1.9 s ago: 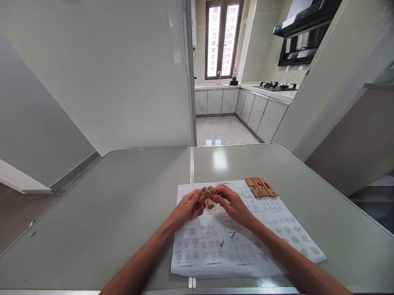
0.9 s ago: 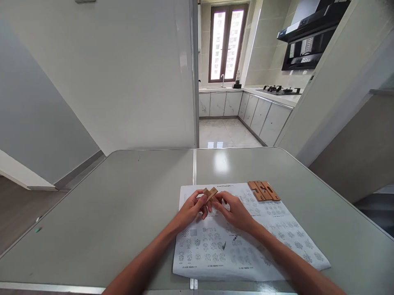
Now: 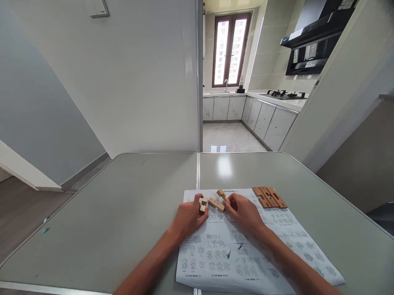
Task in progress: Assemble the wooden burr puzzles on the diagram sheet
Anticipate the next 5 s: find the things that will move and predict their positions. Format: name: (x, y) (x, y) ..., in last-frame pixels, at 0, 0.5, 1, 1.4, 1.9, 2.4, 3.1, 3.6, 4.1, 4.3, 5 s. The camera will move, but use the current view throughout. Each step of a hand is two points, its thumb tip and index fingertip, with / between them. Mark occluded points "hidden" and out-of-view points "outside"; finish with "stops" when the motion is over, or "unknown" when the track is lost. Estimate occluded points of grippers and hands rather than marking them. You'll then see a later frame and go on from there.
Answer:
light notched wooden block: (203, 206) (201, 208) (192, 200) (185, 198) stops
light notched wooden block: (216, 204) (206, 206) (196, 200) (189, 196) stops
light notched wooden block: (223, 196) (212, 205) (201, 199) (193, 194) stops
dark notched wooden slat: (262, 197) (262, 197) (262, 197) (262, 197) (258, 195) (255, 193) (239, 209) (239, 213) (238, 214) (239, 214) (219, 209)
dark notched wooden slat: (270, 197) (270, 197) (270, 197) (270, 197) (266, 193) (262, 190) (243, 204) (243, 207) (242, 209) (243, 209) (221, 206)
dark slotted wooden slat: (278, 197) (278, 197) (278, 197) (278, 197) (273, 193) (269, 189) (247, 198) (246, 201) (245, 204) (245, 205) (224, 203)
left hand: (207, 209)/(205, 201) (214, 226)/(209, 195) (207, 210)/(201, 194) (199, 207)/(189, 189) (169, 235)/(166, 233) (169, 234)/(166, 232) (168, 233)/(166, 232) (170, 232)/(167, 232) (169, 233)/(167, 233) (169, 234)/(167, 233) (213, 216)/(212, 217)
right hand: (224, 201)/(230, 207) (217, 210)/(216, 215) (218, 211)/(216, 214) (219, 211)/(216, 213) (256, 189)/(256, 186) (254, 200)/(255, 188) (244, 214)/(244, 193) (246, 218)/(243, 197) (246, 219)/(243, 199) (246, 219)/(242, 199) (220, 216)/(217, 201)

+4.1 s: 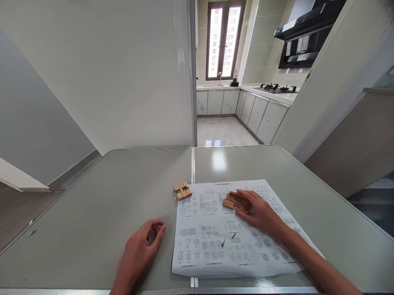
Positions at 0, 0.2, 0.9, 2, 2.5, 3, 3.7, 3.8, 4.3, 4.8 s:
dark notched wooden slat: (232, 206) (232, 205) (214, 202) (209, 212) (211, 212) (212, 212) (211, 192) (211, 191) (210, 192) (207, 195)
dark notched wooden slat: (236, 201) (236, 200) (215, 199) (212, 207) (214, 200) stops
dark slotted wooden slat: (238, 196) (239, 196) (218, 196) (216, 203) (218, 198) (217, 197) (217, 184) (216, 184) (215, 186) (211, 189)
left hand: (165, 228)/(163, 227) (165, 229)/(163, 228) (208, 209)/(207, 210) (210, 217)/(208, 205) (212, 220)/(204, 209) (211, 214)/(206, 216) (206, 196)/(211, 197) (206, 196)/(210, 197) (205, 197)/(210, 199) (206, 198)/(210, 202)
right hand: (240, 210)/(236, 191) (239, 210)/(236, 191) (214, 208)/(211, 194) (216, 209)/(211, 202) (218, 199)/(215, 197) (220, 194)/(217, 197) (225, 187)/(214, 181) (224, 188)/(213, 180) (223, 194)/(214, 180) (219, 200)/(210, 184)

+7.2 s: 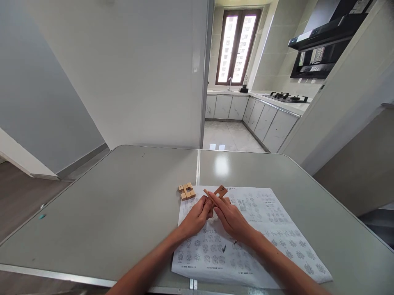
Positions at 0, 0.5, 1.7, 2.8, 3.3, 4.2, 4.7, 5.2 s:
dark notched wooden slat: (217, 195) (208, 189) (205, 185) (204, 190) (203, 190) (207, 193) (209, 195) (211, 198)
dark notched wooden slat: (217, 203) (217, 203) (213, 204) (217, 185) (217, 188) (217, 193) (213, 200) (213, 204)
dark slotted wooden slat: (211, 197) (207, 193) (204, 190) (206, 195) (203, 194) (207, 197) (211, 200) (213, 203)
left hand: (213, 200)/(213, 208) (207, 194)/(206, 202) (203, 192)/(204, 200) (211, 199)/(213, 197) (209, 197)/(210, 196) (212, 200)/(216, 201) (216, 207)/(218, 215) (218, 210)/(219, 222)
right hand: (217, 208)/(209, 191) (224, 198)/(220, 190) (218, 208)/(218, 205) (225, 191)/(219, 184) (221, 196)/(223, 192) (221, 202)/(229, 203) (216, 201)/(214, 193) (210, 208)/(216, 192)

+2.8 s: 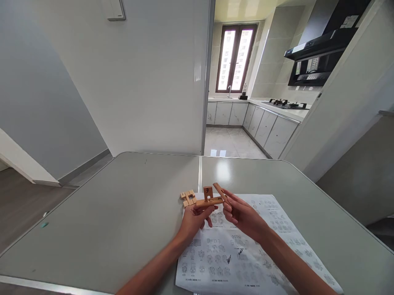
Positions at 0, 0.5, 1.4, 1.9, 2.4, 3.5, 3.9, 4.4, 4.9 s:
dark notched wooden slat: (208, 197) (206, 197) (210, 201) (212, 203) (214, 207) (217, 198) (204, 188) (212, 184) (258, 190)
dark notched wooden slat: (220, 193) (221, 196) (221, 201) (218, 208) (217, 212) (225, 201) (210, 190) (220, 185) (266, 190)
dark slotted wooden slat: (209, 202) (207, 201) (210, 206) (214, 210) (215, 213) (213, 202) (202, 192) (210, 187) (256, 190)
left hand: (215, 206)/(216, 204) (213, 205)/(214, 204) (217, 208)/(220, 209) (221, 215)/(222, 223) (223, 219)/(224, 231) (223, 217)/(223, 225) (228, 228)/(225, 236) (227, 228)/(225, 235) (225, 225)/(222, 232)
right hand: (229, 198)/(222, 191) (225, 203)/(227, 200) (225, 210)/(233, 211) (221, 209)/(218, 201) (214, 216)/(220, 200) (212, 204)/(217, 189) (199, 193)/(205, 187) (208, 186)/(212, 184) (251, 188)/(252, 190)

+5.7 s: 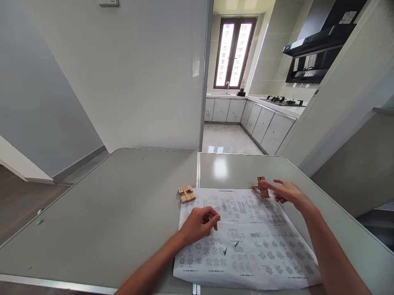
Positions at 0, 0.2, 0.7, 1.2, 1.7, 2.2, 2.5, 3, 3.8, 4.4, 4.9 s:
light notched wooden block: (182, 195) (182, 195) (182, 196) (188, 200) (199, 213) (197, 203) (203, 205) (203, 208) (208, 196) stops
light notched wooden block: (187, 194) (187, 194) (187, 195) (192, 199) (201, 214) (200, 221) stops
light notched wooden block: (191, 193) (191, 193) (191, 193) (198, 196) (209, 211) (213, 205) (215, 203) (213, 212) (225, 186) (220, 190) (215, 200)
left hand: (220, 217)/(218, 224) (209, 204)/(207, 209) (194, 202)/(185, 183) (200, 206)/(195, 185) (211, 228)/(209, 201) (203, 217)/(202, 194) (210, 219)/(206, 196) (212, 215)/(212, 199) (206, 201)/(207, 195) (208, 201)/(209, 193) (210, 202)/(212, 198)
right hand: (260, 181)/(269, 180) (252, 176)/(254, 171) (217, 199)/(214, 197) (216, 200)/(213, 199) (211, 220)/(209, 202) (213, 217)/(213, 200) (217, 214)/(210, 197) (221, 219)/(206, 208) (225, 193)/(225, 192) (222, 195)/(217, 197) (215, 208)/(215, 195)

